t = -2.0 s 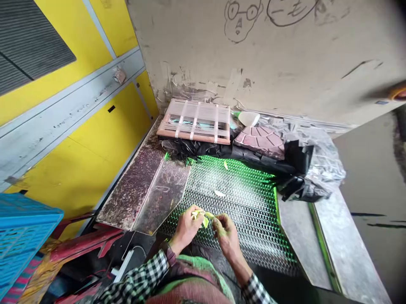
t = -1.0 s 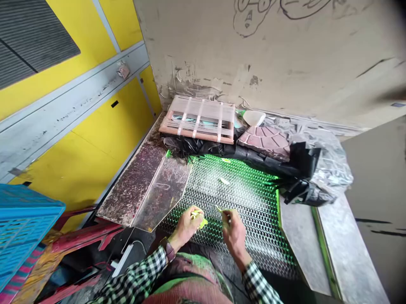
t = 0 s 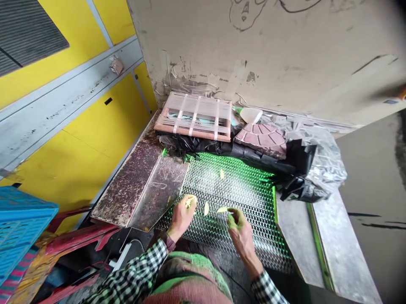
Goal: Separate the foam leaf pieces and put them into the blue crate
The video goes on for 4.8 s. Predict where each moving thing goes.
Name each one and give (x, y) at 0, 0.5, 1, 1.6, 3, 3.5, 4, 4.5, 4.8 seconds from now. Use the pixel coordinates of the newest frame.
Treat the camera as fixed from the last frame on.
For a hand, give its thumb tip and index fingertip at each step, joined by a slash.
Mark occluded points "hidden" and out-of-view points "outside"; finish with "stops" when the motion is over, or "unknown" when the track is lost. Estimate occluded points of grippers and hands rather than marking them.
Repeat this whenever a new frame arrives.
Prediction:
bunch of pale green foam leaves: (190, 202) (199, 215) (203, 219) (196, 212) (197, 213) (197, 215) (195, 211) (195, 215) (186, 203)
pale green foam leaf: (222, 209) (224, 190) (224, 190) hidden hidden hidden hidden hidden hidden
pale green foam leaf: hidden (207, 209) (217, 196) (217, 196) hidden hidden hidden hidden hidden
pale green foam leaf: hidden hidden hidden hidden hidden hidden (202, 209) (205, 183) (205, 183)
pale green foam leaf: hidden hidden hidden hidden hidden hidden hidden (206, 217) (215, 207)
left hand: (197, 200)/(197, 200) (203, 216)/(206, 211) (207, 221)/(210, 212) (202, 212)/(203, 210) (201, 203)/(202, 214) (203, 207)/(200, 213) (199, 206)/(197, 211) (202, 210)/(200, 215) (194, 200)/(195, 208)
right hand: (225, 213)/(223, 212) (214, 211)/(213, 215) (208, 213)/(206, 218) (219, 209)/(218, 214) (202, 218)/(201, 221) (204, 212)/(206, 217) (217, 209)/(217, 212) (213, 212)/(212, 219) (221, 209)/(222, 212)

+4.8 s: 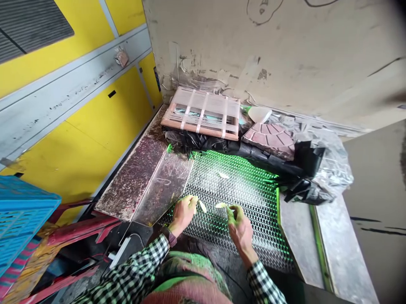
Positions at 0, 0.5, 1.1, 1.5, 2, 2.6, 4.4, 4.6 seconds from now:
bunch of pale green foam leaves: (191, 200) (203, 207) (196, 208) (213, 211) (218, 210) (210, 208) (202, 201) (204, 204)
pale green foam leaf: (221, 205) (225, 185) (225, 185) hidden hidden hidden hidden hidden
left hand: (198, 197)/(199, 205) (206, 199)/(206, 204) (194, 189)/(197, 192) (209, 200)/(209, 203) (216, 211)/(211, 216) (214, 208)/(211, 215) (204, 195)/(204, 185) unknown
right hand: (226, 208)/(226, 210) (205, 208)/(206, 215) (199, 217)/(199, 221) (215, 211)/(215, 216) (223, 207)/(223, 212) (226, 207)/(225, 212) (204, 200)/(203, 206) (211, 201)/(211, 208)

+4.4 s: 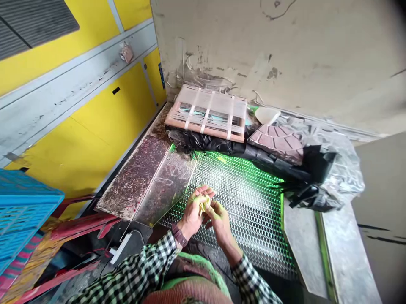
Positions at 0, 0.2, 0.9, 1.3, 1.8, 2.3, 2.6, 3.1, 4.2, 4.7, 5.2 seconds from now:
bunch of pale green foam leaves: (204, 203) (206, 206) (208, 204) (217, 209) (207, 207) (207, 216) (212, 209) (204, 211) hidden (207, 196) (216, 167)
right hand: (206, 203)/(205, 209) (214, 204)/(213, 211) (225, 210)/(225, 217) (226, 208)/(225, 215) (219, 214)/(215, 217) (222, 209)/(222, 211) (220, 212)/(219, 213) (229, 201)/(227, 198) (219, 157)/(220, 157) (223, 165)/(223, 165) (228, 162)/(229, 170)

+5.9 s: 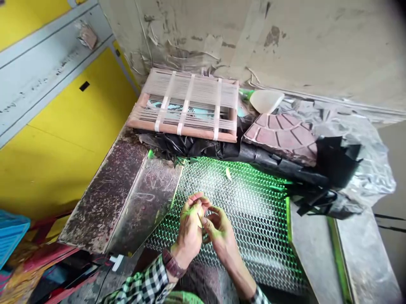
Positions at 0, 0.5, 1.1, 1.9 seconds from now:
bunch of pale green foam leaves: (199, 218) (207, 231) hidden hidden
left hand: (202, 201)/(201, 195) (206, 215)/(203, 206) (149, 254)/(157, 244) outside
right hand: (203, 216)/(205, 210) (216, 220)/(216, 226) (213, 224)/(215, 219) outside/(166, 297)

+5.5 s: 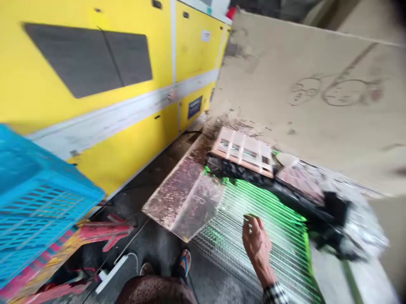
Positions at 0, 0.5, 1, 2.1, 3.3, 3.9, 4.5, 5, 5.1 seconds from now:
bunch of pale green foam leaves: hidden hidden (63, 201) (79, 199) (71, 204) (56, 192) (54, 191) (51, 190) (51, 189)

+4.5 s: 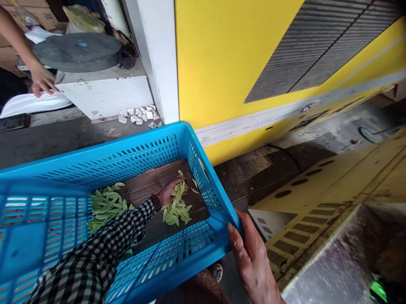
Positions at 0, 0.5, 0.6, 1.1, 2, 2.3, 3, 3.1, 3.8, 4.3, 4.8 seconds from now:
bunch of pale green foam leaves: (178, 190) (177, 187) (177, 187) (177, 182) outside outside outside outside outside outside outside
left hand: (185, 178)/(184, 179) (182, 176)/(184, 177) (183, 176)/(184, 178) (186, 181)/(182, 184) outside outside outside outside outside outside outside
right hand: (231, 228)/(226, 213) (243, 248)/(241, 230) (244, 252)/(241, 235) (244, 268)/(239, 251) outside outside outside outside outside outside outside

